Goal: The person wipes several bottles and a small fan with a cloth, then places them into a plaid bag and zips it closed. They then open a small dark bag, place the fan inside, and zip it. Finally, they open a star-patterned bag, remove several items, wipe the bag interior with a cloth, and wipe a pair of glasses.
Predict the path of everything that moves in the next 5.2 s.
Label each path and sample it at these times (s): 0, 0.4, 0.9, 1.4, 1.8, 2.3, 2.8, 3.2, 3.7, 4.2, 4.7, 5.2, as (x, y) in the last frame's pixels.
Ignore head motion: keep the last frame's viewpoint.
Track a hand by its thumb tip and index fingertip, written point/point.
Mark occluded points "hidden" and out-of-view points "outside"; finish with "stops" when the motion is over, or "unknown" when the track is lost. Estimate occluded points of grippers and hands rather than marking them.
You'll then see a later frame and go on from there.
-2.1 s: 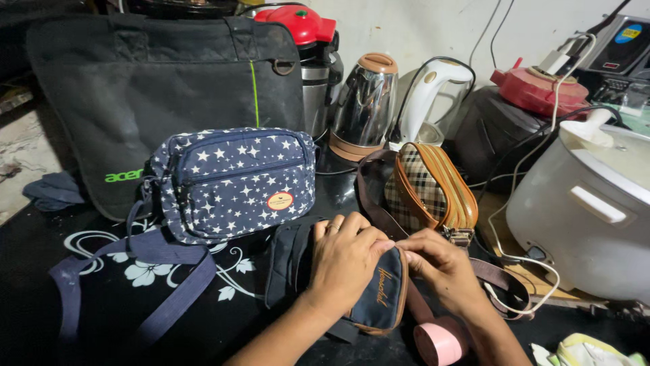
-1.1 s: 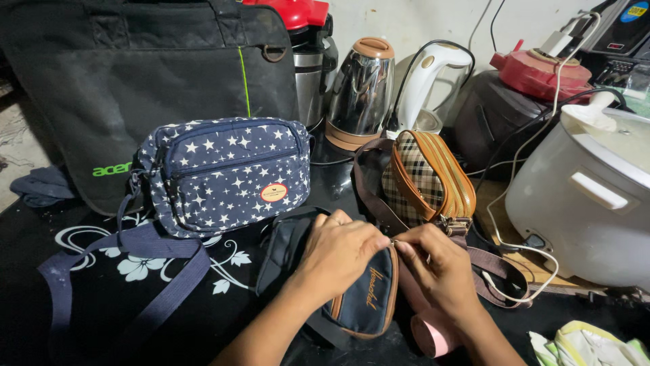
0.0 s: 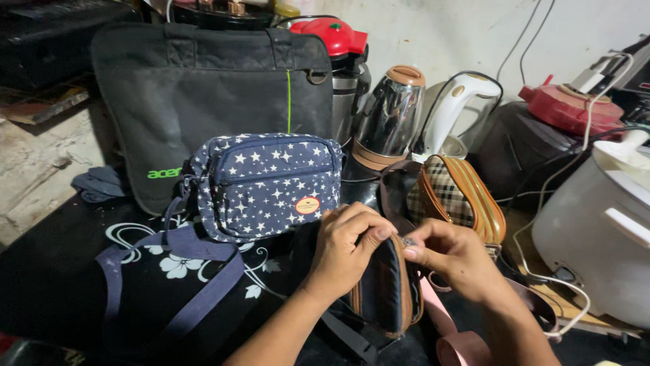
small dark bag with brown trim: (374, 280) (371, 295) (372, 194) (408, 186) (400, 184) stops
navy star-patterned bag: (266, 187) (266, 187) (266, 187) (266, 187) (266, 187) (283, 248) (373, 308) (381, 302) (381, 306) (382, 302) (380, 299) (364, 322)
pink handheld fan: (455, 341) (455, 341) (455, 341) (455, 341) (455, 341) (455, 341) (498, 309) (503, 330) stops
left hand: (389, 223)/(388, 227) (391, 237)/(388, 238) (342, 128)/(357, 140) (413, 139)/(396, 123) (334, 176)/(327, 140) (262, 247)/(265, 235) outside (315, 359)/(299, 298) (301, 329)/(290, 309) (310, 329)/(286, 307) (328, 300)/(321, 261) (332, 248)/(330, 222)
right hand: (406, 253)/(406, 248) (412, 266)/(423, 255) (450, 228)/(440, 220) (511, 213)/(505, 207) (508, 231)/(496, 225) outside (475, 344)/(475, 305) outside/(429, 363) outside/(262, 338) (325, 347)/(314, 340) (492, 323)/(503, 302) outside/(425, 352)

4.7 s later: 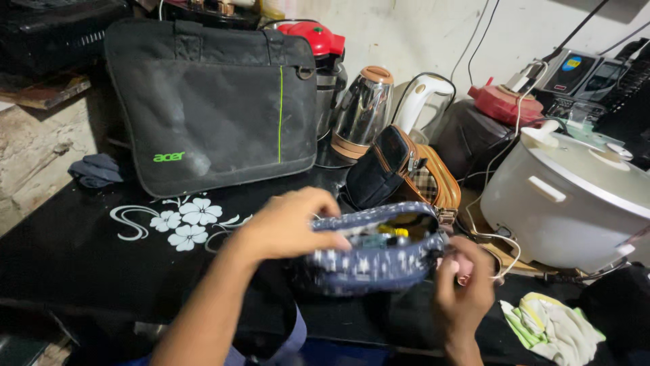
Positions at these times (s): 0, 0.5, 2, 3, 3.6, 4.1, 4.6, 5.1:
navy star-patterned bag: (371, 249) (362, 268) (310, 229) (310, 235) (317, 237) (309, 233) (318, 233) (327, 230)
pink and yellow pouch: (396, 232) (396, 232) (396, 232) (396, 232) (390, 263) (386, 256) (386, 256) (407, 281)
dark red perfume bottle: hidden (295, 229) (295, 229) (295, 229) (295, 229) (292, 225) (438, 282) (445, 310)
left hand: (336, 245)/(326, 218) (335, 207)/(333, 186) (273, 158)/(264, 147) (299, 187)/(302, 174) (291, 201)/(322, 173) (278, 184)/(303, 162) (290, 187)/(306, 150) (394, 311)/(405, 285)
right hand: (453, 256)/(461, 240) (422, 308)/(408, 281) (379, 288)/(373, 256) (331, 220)/(321, 205) (387, 287)/(392, 255) (281, 232)/(288, 209) (473, 279)/(467, 255) (457, 306)/(463, 284)

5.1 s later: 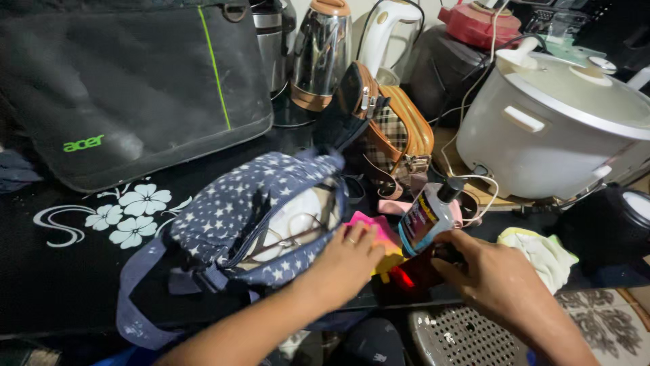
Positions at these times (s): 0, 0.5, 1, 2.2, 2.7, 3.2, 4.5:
navy star-patterned bag: (259, 219) (259, 219) (259, 219) (229, 234) (236, 235) (222, 238) (231, 256)
pink and yellow pouch: (378, 242) (363, 211) (373, 166) (341, 180) (341, 180) (341, 180) hidden
dark red perfume bottle: (418, 270) (410, 263) (384, 200) stops
pair of glasses: (284, 239) hidden hidden (375, 255) stops
white folded diaper: (297, 219) (297, 219) (297, 219) (297, 219) (297, 219) (297, 219) (386, 136)
left hand: (368, 274)/(378, 245) (341, 215)/(338, 213) (364, 206)/(363, 174) (254, 227)/(253, 188) (222, 222)/(247, 181) (203, 224)/(221, 180) (188, 226)/(207, 178)
right hand: (432, 264)/(438, 237) (407, 276)/(447, 240) (369, 233)/(409, 193) (378, 272)/(387, 241) (276, 233)/(265, 211) (333, 258)/(320, 235) (394, 173)/(395, 158)

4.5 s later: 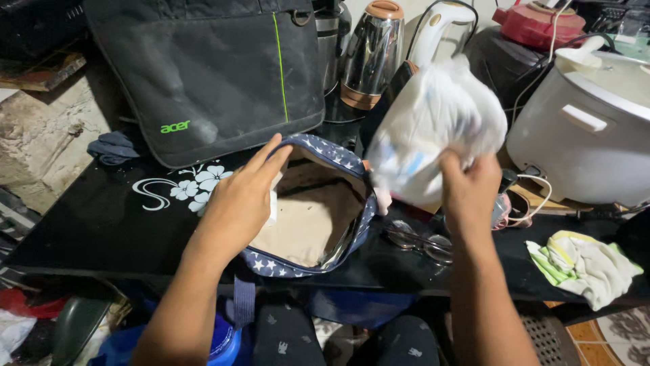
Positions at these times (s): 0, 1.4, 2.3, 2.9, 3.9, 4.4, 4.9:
navy star-patterned bag: (305, 208) (297, 207) (300, 197) (283, 205) (312, 183) (282, 143) (290, 153)
white folded diaper: (437, 127) (393, 157) stops
small container with white cap: hidden (497, 236) (481, 221) stops
white and green cloth: (582, 266) (582, 266) (413, 178) (299, 120) (223, 147) (310, 123) (333, 116)
left hand: (267, 186)/(285, 148) (320, 256)/(321, 236) (264, 173)/(284, 179) (246, 163)/(272, 173) (263, 184)/(266, 174) (277, 125)/(279, 122) (275, 140)/(286, 130)
right hand: (446, 157)/(447, 144) (486, 249)/(516, 219) unknown

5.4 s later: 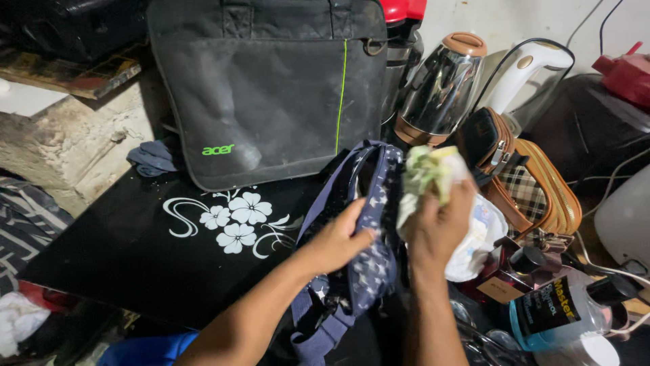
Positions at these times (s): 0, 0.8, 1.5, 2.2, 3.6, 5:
navy star-patterned bag: (364, 229) (358, 244) (327, 220) stops
pair of glasses: (482, 336) (482, 336) (482, 336) (510, 342) (409, 235) (394, 217)
white and green cloth: (430, 183) (371, 212) outside outside (448, 304) (445, 289)
left hand: (376, 234)/(376, 204) (317, 221)/(329, 203) (419, 313)/(437, 275) (479, 330)/(491, 320) (407, 190)/(398, 171) (382, 179)/(413, 170)
right hand: (430, 192)/(435, 175) (366, 228)/(358, 212) outside outside (438, 247)/(432, 235) (434, 243)/(434, 230)

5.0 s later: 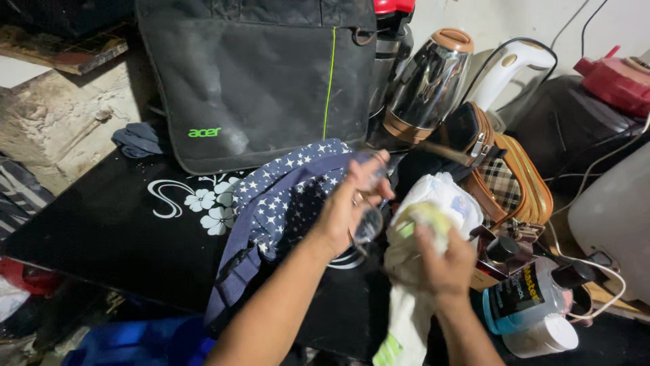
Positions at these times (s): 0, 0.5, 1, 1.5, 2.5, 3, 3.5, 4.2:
pair of glasses: (368, 203) (370, 198) (378, 200) (379, 198) (382, 205) (367, 203) (391, 215) (377, 204)
white and green cloth: (414, 274) (382, 284) (384, 289) (381, 285) (384, 297) (405, 270) (383, 293) (387, 289)
left hand: (354, 164)/(387, 158) (356, 167)/(397, 168) (358, 168)/(400, 170) (360, 172)/(399, 170) (370, 180)/(408, 181) (350, 168)/(390, 168) (382, 192)/(412, 192) (361, 182)/(390, 171)
right hand: (406, 230)/(407, 217) (380, 269)/(373, 239) (387, 267)/(381, 237) (387, 266)/(378, 229) (395, 266)/(377, 245) (455, 230)/(439, 218) (390, 244)/(387, 237) (404, 247)/(392, 245)

